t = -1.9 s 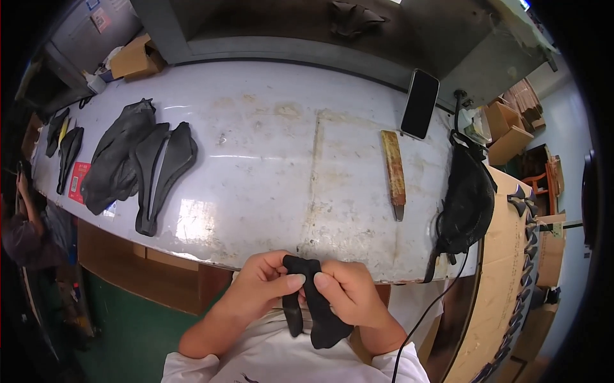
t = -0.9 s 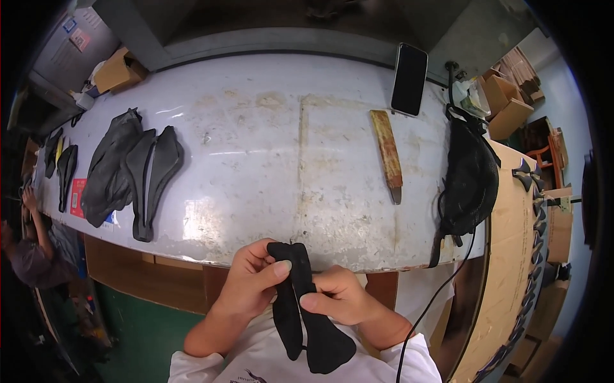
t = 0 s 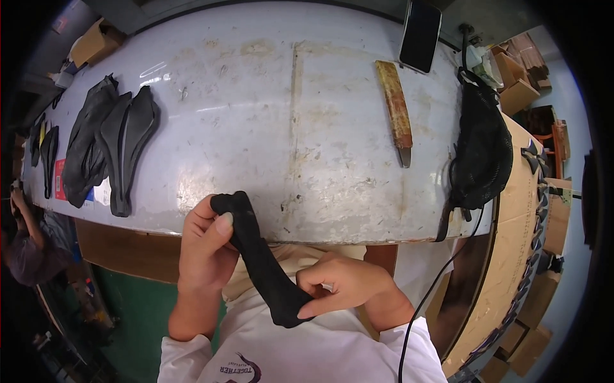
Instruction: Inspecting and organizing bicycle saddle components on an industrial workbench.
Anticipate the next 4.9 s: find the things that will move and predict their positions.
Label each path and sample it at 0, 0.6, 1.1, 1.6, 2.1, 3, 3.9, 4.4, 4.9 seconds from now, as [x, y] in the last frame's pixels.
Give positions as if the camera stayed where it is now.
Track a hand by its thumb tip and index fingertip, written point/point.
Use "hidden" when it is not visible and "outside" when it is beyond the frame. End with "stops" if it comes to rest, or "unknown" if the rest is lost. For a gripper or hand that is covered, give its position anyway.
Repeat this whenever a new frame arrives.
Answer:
black saddle with wrapped cover: [261, 263] [293, 268] [299, 265] [277, 298] [297, 308] [274, 251] [288, 203] [256, 241] [241, 277]
left hand: [225, 220]/[232, 208] [293, 266]/[298, 234] [292, 247]/[281, 260] [296, 254]/[280, 268] [305, 250]/[295, 270] [258, 204]/[268, 235] [296, 257]/[303, 280] [298, 265]/[298, 236] [291, 288]/[276, 268]
right hand: [300, 312]/[322, 297] [305, 295]/[306, 279] [305, 274]/[310, 255] [331, 260]/[312, 243] [341, 237]/[319, 226] [310, 273]/[289, 229] [326, 236]/[320, 198] [317, 262]/[344, 211] [308, 252]/[322, 258]

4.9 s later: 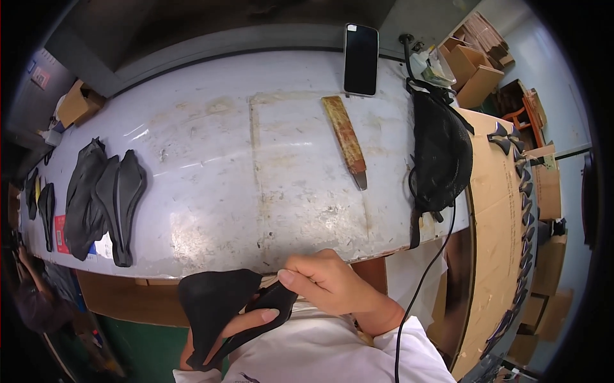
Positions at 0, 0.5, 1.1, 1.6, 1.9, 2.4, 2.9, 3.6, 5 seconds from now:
black saddle with wrapped cover: [230, 308] [233, 319] [235, 323] [236, 311] [239, 297] [244, 290] [248, 289] [288, 285] [318, 273]
left hand: [275, 312]/[260, 298] [281, 325]/[269, 306] [282, 315]/[277, 300] [269, 306]/[270, 285] [270, 287]/[276, 271] [261, 266]/[268, 260] [254, 257]/[262, 252] [244, 276]/[241, 274] [268, 265]/[277, 278]
right hand: [283, 280]/[298, 283] [289, 289]/[296, 300] [289, 262]/[291, 279] [285, 272]/[290, 289] [306, 270]/[307, 287] [297, 274]/[311, 288] [305, 266]/[275, 269] [328, 289]/[329, 275] [303, 299]/[301, 270]

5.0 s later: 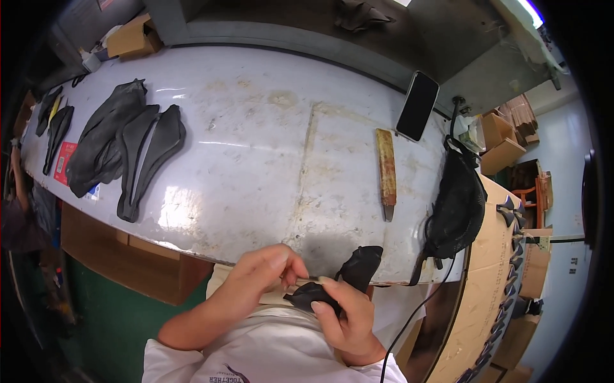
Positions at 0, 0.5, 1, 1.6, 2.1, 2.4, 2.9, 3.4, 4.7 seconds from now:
black saddle with wrapped cover: [341, 282] [305, 309] [307, 297] [309, 300] [319, 292] [321, 295] [325, 286] [318, 277] [277, 208]
left hand: [298, 263]/[301, 278] [302, 285]/[301, 289] [296, 289]/[291, 289] [298, 284]/[291, 299] [305, 289]/[295, 295] [309, 274]/[301, 290] [318, 286]/[304, 290] [326, 291]/[307, 272] [227, 268]/[249, 246]
right hand: [315, 304]/[326, 276] [315, 312]/[322, 266] [303, 310]/[320, 263] [321, 304]/[342, 257] [323, 308]/[352, 245] [338, 294]/[357, 232] [345, 274]/[372, 228] [345, 257]/[348, 225] [270, 293]/[273, 260]

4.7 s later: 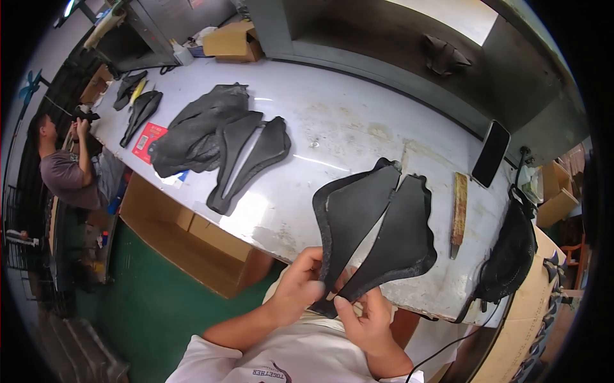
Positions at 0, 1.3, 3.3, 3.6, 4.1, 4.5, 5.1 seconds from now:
black saddle with wrapped cover: [374, 230] hidden [252, 158] stops
glossy black split saddle shell: hidden hidden [402, 284] [394, 299] [305, 177] [380, 248] [359, 243]
left hand: [318, 273]/[336, 258] [391, 273]/[391, 272] [372, 258]/[374, 244] [367, 262]/[369, 253] [337, 230]/[349, 237] [344, 215]/[342, 221] [325, 220]/[312, 204]
right hand: [340, 303]/[353, 275] [469, 364]/[469, 357] [428, 338]/[432, 339] [440, 357]/[440, 348] [446, 349]/[432, 353] [411, 324]/[403, 327] [406, 287]/[402, 285]

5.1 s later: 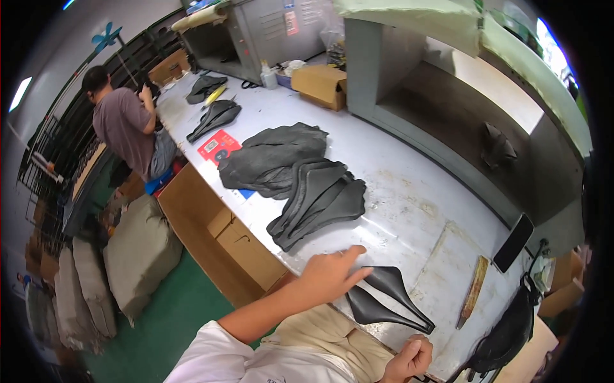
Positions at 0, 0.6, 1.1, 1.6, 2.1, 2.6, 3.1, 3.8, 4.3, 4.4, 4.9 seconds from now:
stack of covered black saddles: [319, 203] [315, 200] [289, 186] [239, 129] [234, 132] stops
left hand: [365, 272]/[359, 256] [299, 219]/[278, 200] [267, 211]/[262, 191] [227, 130]/[222, 125] [299, 189]/[299, 187] [306, 183]/[305, 179] [305, 181]/[307, 177] [306, 176]/[308, 174] [307, 179]/[308, 176] [306, 180]/[307, 176] [301, 186]/[298, 186]

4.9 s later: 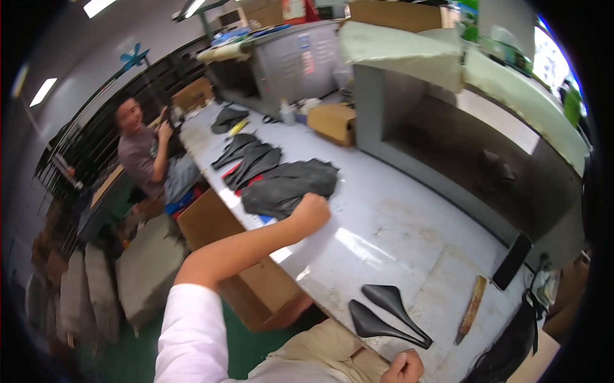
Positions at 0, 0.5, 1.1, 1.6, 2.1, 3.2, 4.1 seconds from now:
glossy black split saddle shell: [384, 314] [384, 314] [384, 314] [394, 322] [401, 320] [401, 320] hidden
pile of black saddle covers: [289, 188] [332, 226] [335, 241] stops
single black saddle cover: hidden hidden hidden [339, 230] [286, 199] outside [397, 332]
left hand: [318, 217]/[315, 217] [337, 271]/[336, 270] [368, 276]/[360, 273] [346, 246]/[340, 246] [249, 177]/[258, 176] outside/[380, 380] [372, 338]/[389, 305]
right hand: [407, 356]/[405, 357] [399, 357]/[398, 360] [393, 344]/[402, 341] [387, 334]/[402, 327] [339, 285]/[355, 266] outside [426, 364]/[427, 377]

